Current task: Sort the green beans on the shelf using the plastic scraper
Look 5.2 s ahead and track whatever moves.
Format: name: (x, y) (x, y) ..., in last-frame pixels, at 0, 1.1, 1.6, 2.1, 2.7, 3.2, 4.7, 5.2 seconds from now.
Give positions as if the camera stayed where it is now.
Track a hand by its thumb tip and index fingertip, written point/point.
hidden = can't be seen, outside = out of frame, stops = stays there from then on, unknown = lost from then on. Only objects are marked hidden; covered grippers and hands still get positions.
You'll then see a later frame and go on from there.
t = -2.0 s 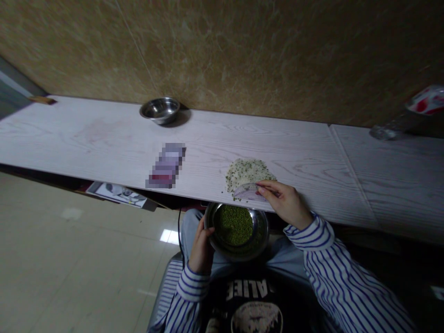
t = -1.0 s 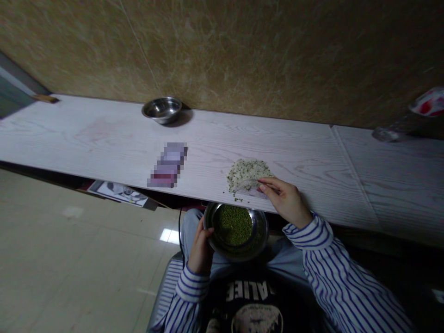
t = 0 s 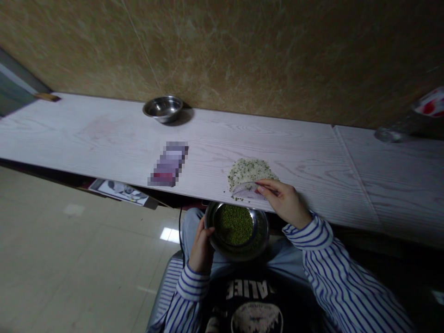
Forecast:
clear plastic scraper: (248, 191) (249, 193) (248, 196) (250, 182) (247, 184) (246, 185) (246, 186) (228, 185)
steel bowl of green beans: (237, 230) (234, 230) (228, 228) (228, 228) (228, 228) (228, 228) (228, 228) (224, 228)
left hand: (213, 225)/(213, 210) (211, 226)/(210, 209) (205, 226)/(205, 209) stops
right hand: (258, 187)/(252, 183) (259, 191)/(253, 186) (257, 195)/(252, 189) (260, 182)/(255, 177) (256, 183)/(250, 177) (254, 185)/(249, 180) (253, 187)/(248, 181) (235, 187)/(230, 178)

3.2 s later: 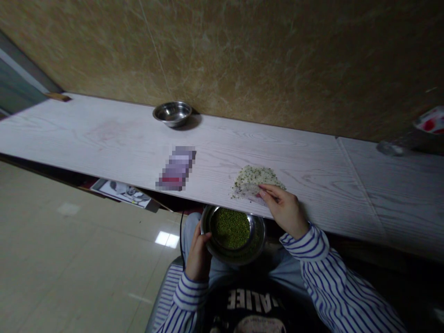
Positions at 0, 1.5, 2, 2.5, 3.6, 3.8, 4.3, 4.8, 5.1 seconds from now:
clear plastic scraper: (253, 192) (253, 193) (235, 191) (263, 186) (271, 200) (272, 199) (273, 204) (269, 207) (268, 208)
steel bowl of green beans: (233, 235) (234, 235) (229, 235) (238, 236) (244, 239) stops
left hand: (210, 230)/(209, 212) (209, 230)/(210, 212) (208, 230)/(208, 214) (215, 230)/(214, 213) (221, 231)/(220, 213) stops
right hand: (262, 192)/(256, 187) (260, 194)/(255, 188) (242, 194)/(237, 185) (272, 191)/(268, 182) (282, 202)/(276, 195) (283, 203)/(277, 195) (284, 207)/(278, 199) (283, 210)/(277, 202) (283, 210)/(275, 204)

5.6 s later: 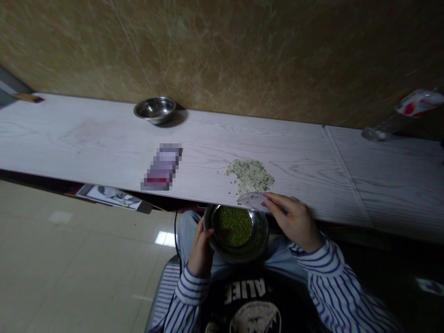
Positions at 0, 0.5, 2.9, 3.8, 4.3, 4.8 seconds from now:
clear plastic scraper: (254, 201) (256, 195) (277, 199) (293, 190) (292, 192) (291, 194)
steel bowl of green beans: (236, 233) (234, 233) (238, 242) (240, 236) (245, 235) (246, 233)
left hand: (213, 227)/(212, 211) (211, 227)/(210, 211) (211, 238)/(213, 223) (214, 230)/(214, 216) (220, 228)/(220, 214) (221, 226)/(220, 213)
right hand: (267, 200)/(260, 195) (267, 198)/(261, 191) (288, 200)/(282, 192) (304, 192)/(301, 185) (303, 196)/(298, 187) (301, 198)/(294, 190)

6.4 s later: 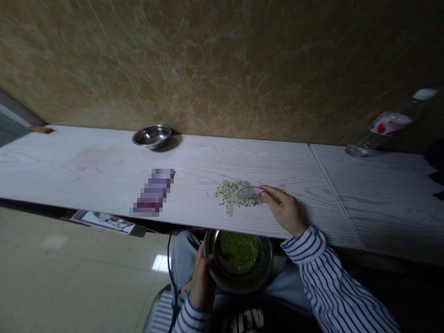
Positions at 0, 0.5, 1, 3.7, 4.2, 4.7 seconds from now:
clear plastic scraper: (251, 193) (268, 189) (266, 190) (270, 194) (270, 197) (267, 201)
left hand: (210, 251)/(211, 235) (213, 251)/(214, 235) (214, 253)/(215, 237) (211, 262)/(213, 249) (216, 260)/(216, 242) (217, 259)/(217, 244)
right hand: (263, 194)/(256, 188) (277, 190)/(274, 185) (273, 191)/(270, 185) (276, 196)/(271, 187) (277, 199)/(272, 190) (274, 203)/(270, 194)

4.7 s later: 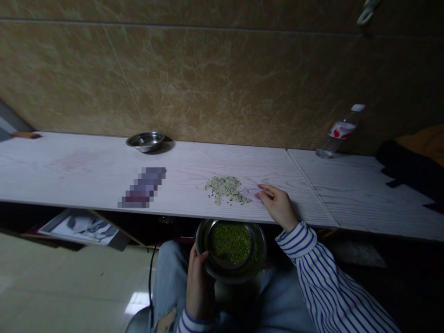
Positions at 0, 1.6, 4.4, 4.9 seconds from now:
clear plastic scraper: (253, 192) (253, 200) (249, 196) (243, 204)
right hand: (258, 193)/(255, 187) (258, 199)/(256, 193) (256, 196)/(252, 190) (252, 203)/(248, 197)

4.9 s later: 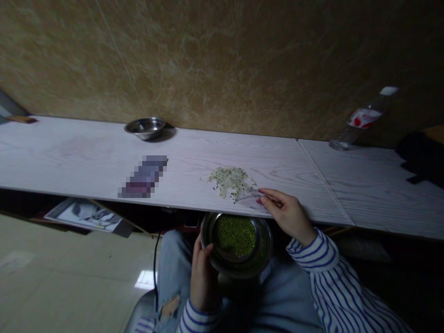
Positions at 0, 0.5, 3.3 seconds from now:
clear plastic scraper: (251, 198) (257, 187) (238, 197)
right hand: (261, 197)/(256, 190) (263, 187)/(259, 180) (249, 197)/(242, 191)

